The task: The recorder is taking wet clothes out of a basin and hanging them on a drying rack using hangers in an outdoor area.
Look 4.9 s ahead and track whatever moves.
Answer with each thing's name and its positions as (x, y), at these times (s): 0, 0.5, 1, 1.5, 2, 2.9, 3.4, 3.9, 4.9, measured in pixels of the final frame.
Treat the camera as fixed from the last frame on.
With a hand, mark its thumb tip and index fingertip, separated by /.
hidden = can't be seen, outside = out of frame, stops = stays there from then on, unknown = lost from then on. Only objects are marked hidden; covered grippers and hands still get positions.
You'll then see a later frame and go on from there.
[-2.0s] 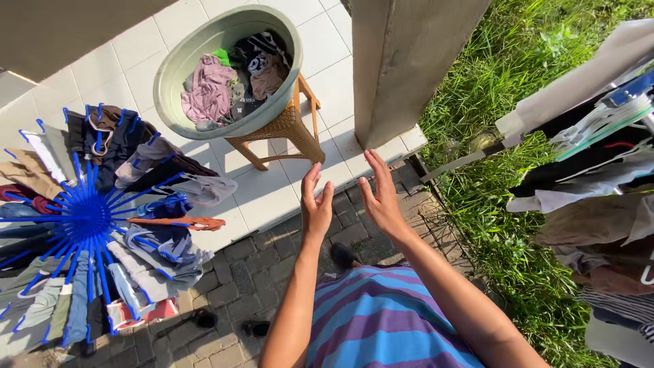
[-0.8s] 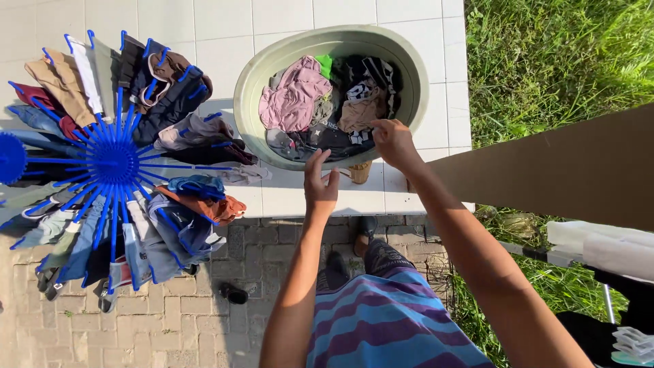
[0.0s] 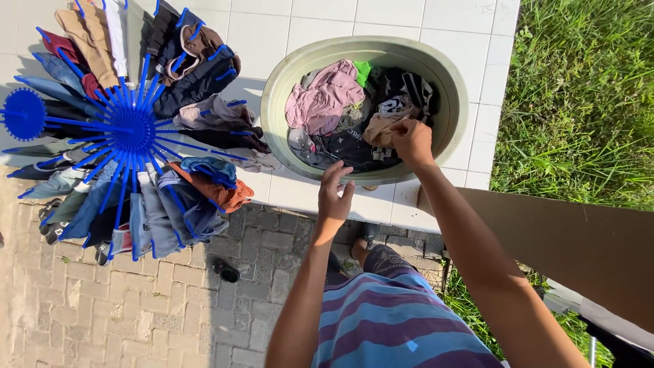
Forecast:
beige underwear: (384, 128) (376, 161) (372, 205) (313, 278) (325, 275) (417, 349) outside outside outside
left hand: (352, 182)/(351, 169) (375, 183)/(359, 153) (341, 214)/(346, 204) (313, 251)/(318, 239) (253, 236)/(246, 225) (370, 269)/(387, 247) outside/(502, 359) outside outside
right hand: (396, 131)/(392, 128) (406, 140)/(398, 140) (408, 182)/(399, 180) (333, 254)/(332, 246) (392, 284)/(373, 280) outside outside outside outside

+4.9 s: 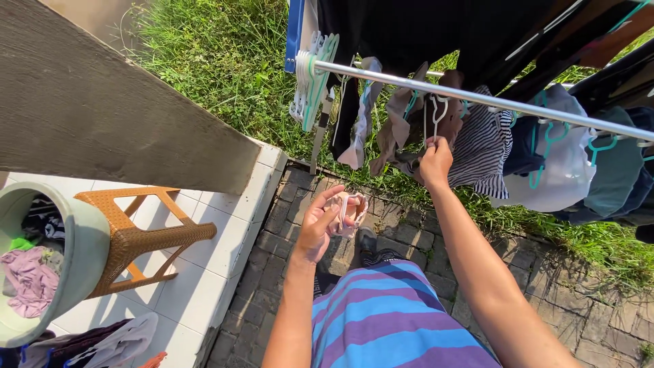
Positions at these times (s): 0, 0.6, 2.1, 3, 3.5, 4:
beige underwear: (347, 212) (352, 224) (396, 269) (400, 239) (414, 216) (418, 195)
white plastic hanger: (436, 118) (429, 157) (394, 233) (416, 195) (427, 183) (427, 169)
left hand: (337, 206)/(343, 188) (359, 199)/(367, 182) (401, 245)/(411, 221) (369, 216)/(382, 209) (388, 214)/(393, 199) (393, 193)/(395, 182)
right hand: (431, 142)/(428, 141) (437, 196)/(433, 192) (419, 259)/(418, 245) (440, 238)/(438, 229) (438, 225)/(436, 220) (434, 206)/(432, 203)

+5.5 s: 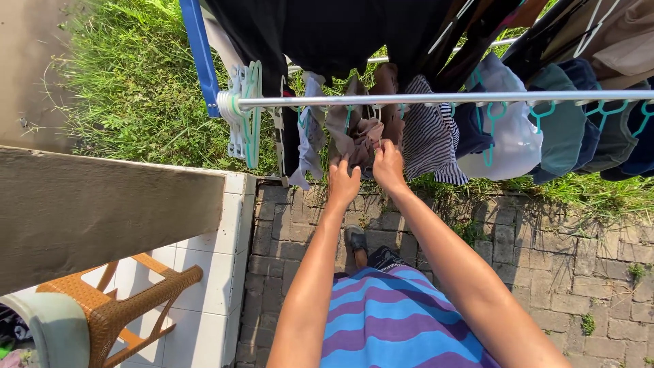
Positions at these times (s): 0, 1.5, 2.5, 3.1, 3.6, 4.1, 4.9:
beige underwear: (366, 138) (379, 143) stops
white plastic hanger: (376, 116) (386, 148) stops
black and white striped garment: (16, 326) (16, 326) (16, 326) (16, 326) (48, 304) outside outside
left hand: (358, 168)/(346, 153) outside outside outside outside outside outside
right hand: (379, 146)/(378, 143) (155, 365)/(138, 348) outside (55, 330)/(46, 325) (64, 309)/(55, 301) outside outside

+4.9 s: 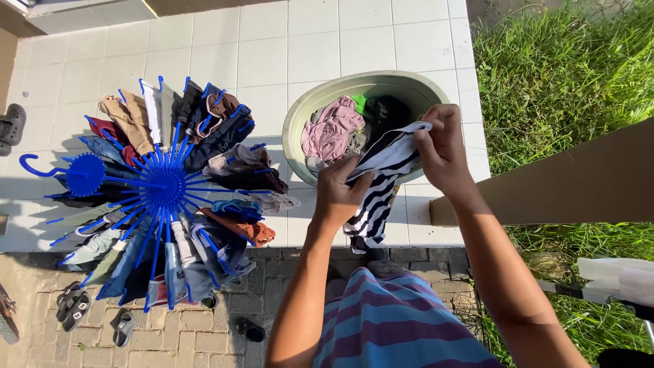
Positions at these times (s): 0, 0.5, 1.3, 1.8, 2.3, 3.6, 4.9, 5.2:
black and white striped garment: (380, 184) (315, 212) (376, 283) (463, 284) (538, 317) outside outside outside
left hand: (372, 171)/(367, 164) (275, 196)/(283, 181) (372, 267)/(372, 216) (459, 262)/(468, 267) (468, 251)/(472, 246) outside outside outside
right hand: (413, 133)/(425, 119) (356, 188)/(348, 185) (370, 242)/(361, 233) (456, 309)/(471, 270) (608, 347)/(593, 339) outside outside outside

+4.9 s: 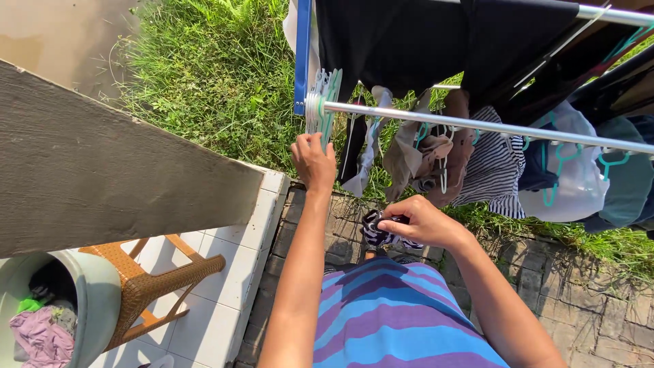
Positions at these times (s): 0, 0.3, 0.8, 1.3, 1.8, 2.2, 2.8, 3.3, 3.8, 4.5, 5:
black and white striped garment: (386, 230) (388, 216) (388, 201) (379, 198) (370, 199) (344, 228) (309, 271) (283, 306) (303, 282) (288, 247) (259, 279)
white plastic hanger: hidden hidden (320, 118) (313, 133) (306, 184) (287, 212) (263, 254) (251, 279) (247, 306) (282, 231) (250, 263)
left hand: (329, 145)/(319, 138) (327, 139)/(316, 137) (329, 134)/(327, 133) (314, 161)/(315, 155) (267, 197)/(270, 193) (246, 222)/(251, 217) (226, 262)/(228, 259) (236, 281)/(239, 276) (270, 244)/(276, 236) (241, 244)/(243, 244) (216, 302)/(215, 303)
right hand: (379, 227)/(384, 223) (393, 214)/(396, 212) (386, 195)/(388, 191) (383, 189)/(384, 180) (385, 185)/(380, 172) (352, 205)/(347, 192) (316, 252)/(299, 243) (283, 277)/(267, 268) (290, 295)/(270, 286) (319, 231)/(299, 224) (276, 243)/(260, 241)

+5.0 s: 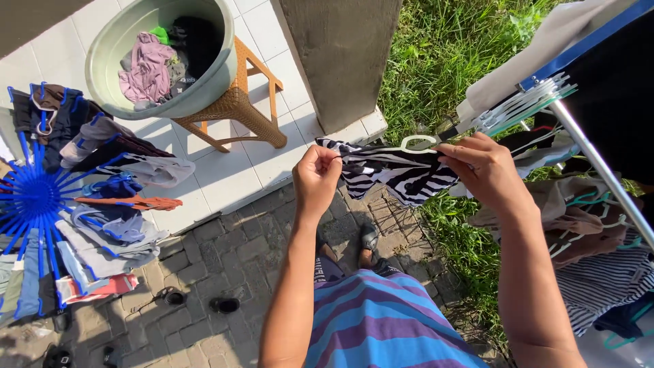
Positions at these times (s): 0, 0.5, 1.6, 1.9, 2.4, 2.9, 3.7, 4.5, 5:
black and white striped garment: (393, 174) (317, 196) outside outside outside outside outside outside outside
white plastic hanger: (401, 155) (317, 180) outside outside outside outside outside outside outside
left hand: (339, 158)/(337, 159) (275, 206)/(273, 200) outside outside outside outside outside outside outside
right hand: (441, 160)/(434, 147) (350, 177)/(339, 166) (116, 340)/(116, 330) (78, 362)/(78, 352) outside outside outside outside outside

